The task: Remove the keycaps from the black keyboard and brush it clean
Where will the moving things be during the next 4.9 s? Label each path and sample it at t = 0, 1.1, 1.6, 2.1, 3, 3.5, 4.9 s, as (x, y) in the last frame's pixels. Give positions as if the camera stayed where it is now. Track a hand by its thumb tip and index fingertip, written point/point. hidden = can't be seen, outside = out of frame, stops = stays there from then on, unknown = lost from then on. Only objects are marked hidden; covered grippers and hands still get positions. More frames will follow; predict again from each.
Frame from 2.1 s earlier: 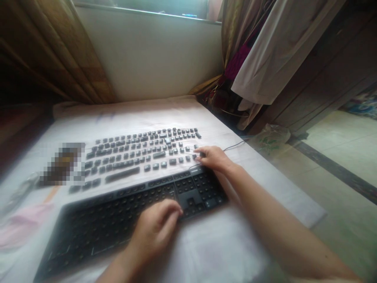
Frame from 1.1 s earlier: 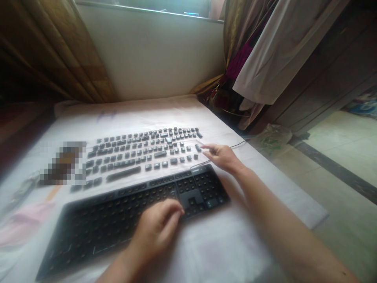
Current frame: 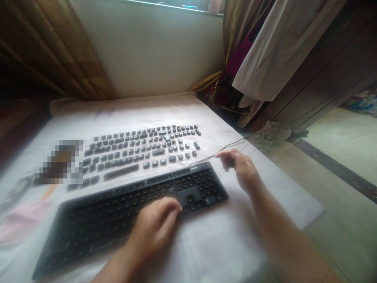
wire keycap puller: (229, 160) (220, 200) (232, 206) (229, 200) (224, 191) (218, 156) (208, 151)
wide black keycap: (210, 200) (210, 199) (210, 200) (210, 199) (211, 195) (210, 157) (201, 152)
left hand: (173, 210)/(179, 211) (179, 217)/(188, 213) stops
right hand: (232, 147)/(214, 159) (208, 190)/(211, 203) (220, 189)/(216, 200) unknown

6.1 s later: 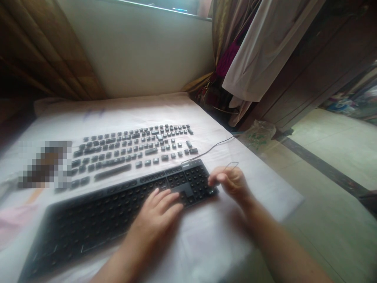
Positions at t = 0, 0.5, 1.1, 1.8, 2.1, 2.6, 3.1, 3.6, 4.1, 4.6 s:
wire keycap puller: (223, 176) (227, 185) (227, 183) (229, 186) (230, 183) (239, 191) (250, 171) (220, 168) (219, 172) (219, 172)
small black keycap: (211, 190) (211, 190) (211, 189) (211, 190) (211, 190) (211, 191) (211, 191) (211, 191) (209, 188) (205, 145)
right hand: (218, 175)/(211, 186) (209, 182)/(211, 187) (211, 180)/(216, 195) (213, 180)/(216, 193) (216, 178)/(214, 183) (224, 179)/(219, 181) (232, 159)/(227, 164) (224, 170)/(214, 170) (210, 189)/(208, 187) (204, 148)/(202, 146)

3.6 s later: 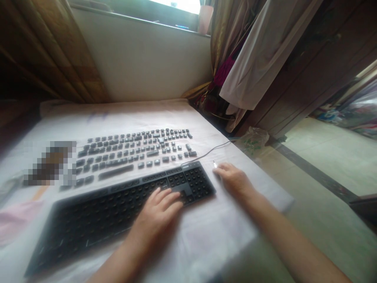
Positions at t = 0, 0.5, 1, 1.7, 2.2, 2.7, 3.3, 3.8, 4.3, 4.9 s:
small black keycap: (209, 189) (207, 187) (204, 148) (201, 153) stops
right hand: (221, 172)/(212, 172) (208, 189)/(206, 187) (203, 151)/(200, 149) (202, 154)/(200, 153) (201, 155)/(200, 152) (200, 154)/(200, 155) (204, 155)/(199, 150) stops

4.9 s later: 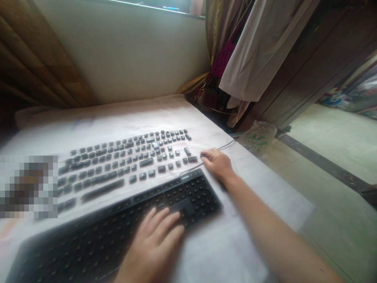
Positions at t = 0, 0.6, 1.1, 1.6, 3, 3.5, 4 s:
smartphone: (25, 186) (25, 186) (25, 186) (25, 186) (32, 177) (41, 174) hidden
left hand: (171, 236)/(181, 229) (169, 236)/(181, 229) (172, 236)/(181, 229) (169, 236)/(181, 230) (44, 182)/(35, 177) (47, 172)/(35, 170) unknown
right hand: (204, 158)/(200, 154) (207, 158)/(200, 152) (197, 160)/(193, 157) (211, 153)/(206, 152) (227, 175)/(223, 171) stops

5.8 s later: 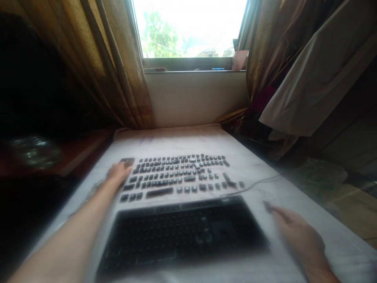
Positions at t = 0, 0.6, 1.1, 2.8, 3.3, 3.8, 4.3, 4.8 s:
black keyboard: (184, 233) (184, 233) (179, 230) (186, 242) stops
left hand: (131, 164)/(127, 161) (128, 189)/(129, 185) (118, 214)/(122, 204) (115, 224)/(115, 211) unknown
right hand: (275, 211)/(269, 210) (274, 209)/(268, 206) (254, 211)/(249, 206) (232, 185)/(233, 179) unknown

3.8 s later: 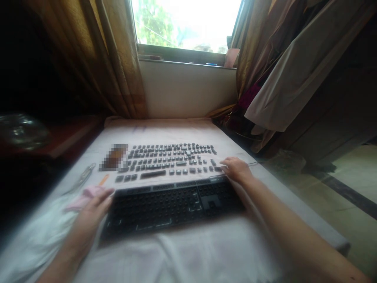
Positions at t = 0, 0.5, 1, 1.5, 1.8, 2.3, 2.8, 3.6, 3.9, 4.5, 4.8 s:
white wet wipe: (50, 222) (50, 222) (50, 222) (50, 222) (58, 222) (53, 217) (62, 207) (150, 214) (163, 216) (162, 216) (161, 220)
left hand: (111, 196)/(112, 190) (113, 199)/(115, 191) (117, 203)/(118, 194) (67, 213)/(72, 204) (66, 221)/(54, 215) (40, 224)/(39, 222) (47, 217)/(50, 208) (134, 222)/(139, 215) (152, 227)/(158, 220) (160, 219)/(162, 202) (161, 216)/(161, 210)
right hand: (222, 167)/(219, 166) (206, 183)/(202, 181) (209, 211)/(203, 206) (214, 208)/(208, 202) (214, 209)/(209, 202) (214, 210)/(208, 204) (214, 210)/(208, 205) (178, 219)/(174, 204) (166, 215)/(165, 205) (165, 216)/(160, 215) (162, 216)/(162, 209)

